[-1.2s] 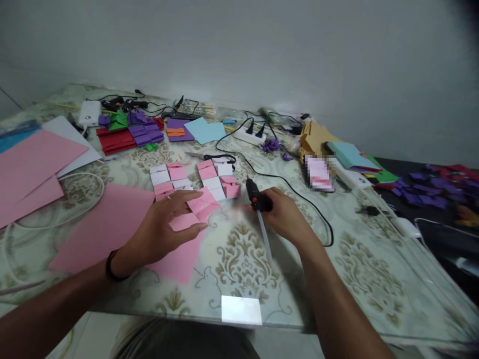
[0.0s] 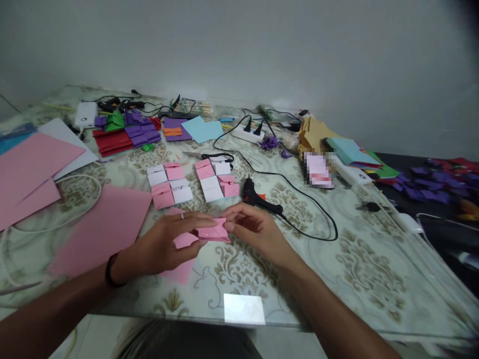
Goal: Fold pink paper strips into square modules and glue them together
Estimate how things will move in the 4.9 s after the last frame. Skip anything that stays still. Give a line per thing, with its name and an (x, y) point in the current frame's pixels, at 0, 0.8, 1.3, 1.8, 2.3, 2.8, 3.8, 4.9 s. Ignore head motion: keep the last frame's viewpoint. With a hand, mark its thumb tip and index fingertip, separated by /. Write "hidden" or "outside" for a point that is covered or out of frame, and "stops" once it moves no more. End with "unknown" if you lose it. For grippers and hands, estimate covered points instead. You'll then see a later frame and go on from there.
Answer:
small folded pink paper: (213, 229) (213, 239) (211, 237) (210, 239) (209, 242) (207, 239) (205, 237) (206, 234)
left hand: (201, 239)/(220, 225) (208, 234)/(207, 239) (205, 231)/(201, 240) (205, 233)/(200, 242) (206, 235)/(203, 243) (201, 234)/(198, 245) (196, 235)/(193, 241) (202, 224)/(192, 235)
right hand: (223, 225)/(221, 219) (224, 228)/(217, 234) (223, 227)/(216, 233) (213, 230)/(216, 228) (210, 237)/(210, 240) (211, 238)/(208, 240) (211, 238)/(210, 239) (212, 233)/(222, 240)

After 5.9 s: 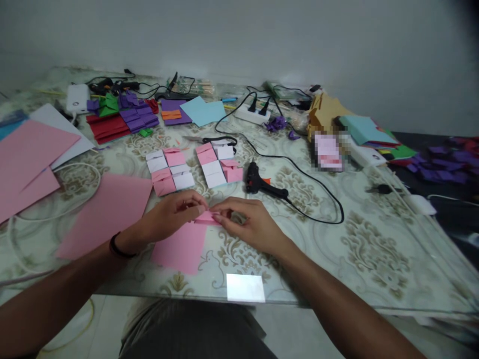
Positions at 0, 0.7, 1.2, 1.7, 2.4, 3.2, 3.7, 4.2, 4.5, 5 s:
left hand: (204, 208)/(206, 212) (203, 214)/(207, 204) (201, 213)/(201, 216) (199, 214)/(197, 218) (197, 209)/(193, 216) (197, 211)/(192, 220) (199, 216)/(197, 222) (198, 214)/(198, 217) (199, 211)/(198, 215) (201, 204)/(198, 198)
right hand: (215, 217)/(209, 214) (217, 217)/(215, 221) (213, 217)/(209, 217) (208, 218)/(207, 218) (212, 210)/(209, 215) (209, 213)/(207, 216) (210, 219)/(210, 221) (220, 215)/(218, 218) stops

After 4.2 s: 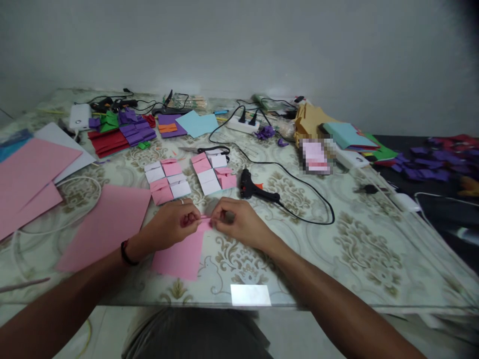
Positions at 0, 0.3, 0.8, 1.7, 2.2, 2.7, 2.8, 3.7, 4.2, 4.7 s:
left hand: (195, 221)/(195, 224) (196, 219)/(195, 222) (198, 212)/(194, 206) (197, 215)/(201, 222) (191, 203)/(190, 212) (188, 197)/(172, 212) (195, 206)/(188, 214) (194, 220)/(195, 227) (192, 218)/(190, 226) (197, 222)/(192, 230)

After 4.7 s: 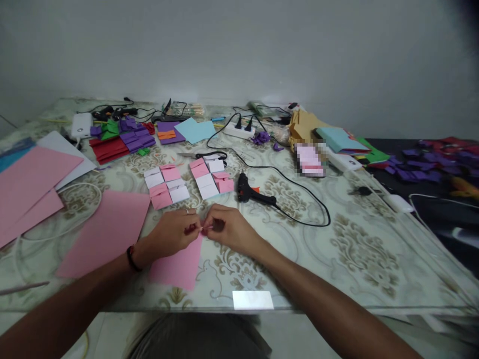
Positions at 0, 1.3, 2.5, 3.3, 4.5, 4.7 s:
left hand: (196, 226)/(191, 233) (193, 232)/(193, 235) (194, 231)/(190, 236) (191, 227)/(194, 224) (168, 185)/(160, 164) (174, 199)/(170, 177)
right hand: (208, 230)/(207, 231) (208, 234)/(206, 235) (206, 234)/(205, 235) (207, 226)/(204, 223) (209, 224)/(207, 227) (212, 219)/(207, 221)

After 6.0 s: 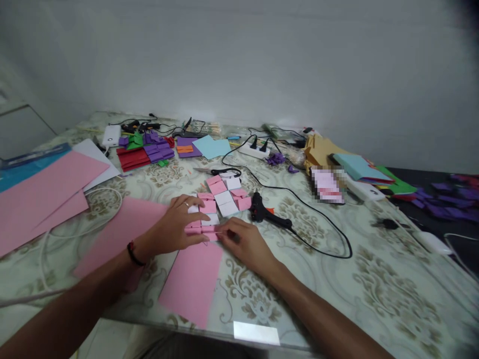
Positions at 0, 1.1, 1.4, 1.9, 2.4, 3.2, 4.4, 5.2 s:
black hot glue gun: (265, 213) (265, 213) (265, 213) (263, 211) (278, 208) (238, 232) (240, 231) (248, 228)
small folded pink paper: (210, 232) (210, 235) (211, 236) (210, 233) (198, 203) stops
left hand: (205, 236)/(208, 222) (204, 237)/(210, 233) (204, 237)/(211, 233) (206, 227)/(203, 233) (198, 208)/(195, 212) stops
right hand: (219, 232)/(216, 235) (219, 239)/(215, 228) (218, 240)/(214, 228) (268, 220)/(266, 207) (264, 218)/(266, 217) (224, 237)/(234, 241) (229, 237)/(239, 241) (240, 237)/(242, 237)

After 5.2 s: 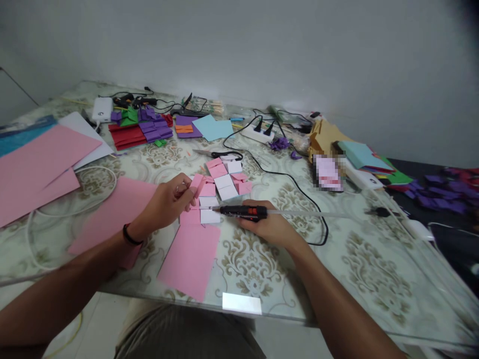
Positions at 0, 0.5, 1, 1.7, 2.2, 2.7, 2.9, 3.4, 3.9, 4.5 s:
black hot glue gun: (246, 211) (250, 210) (252, 211) (236, 218) (235, 218) (234, 221) (233, 222) (235, 223) (240, 221) (250, 218)
right hand: (238, 220)/(240, 220) (241, 219)/(242, 217) (238, 221)/(244, 219) (225, 222)/(234, 226) (226, 222)/(228, 225) (230, 228)/(232, 228) (231, 229)/(236, 230) (233, 230)/(240, 230) (239, 230)/(246, 230) (245, 229)/(251, 228)

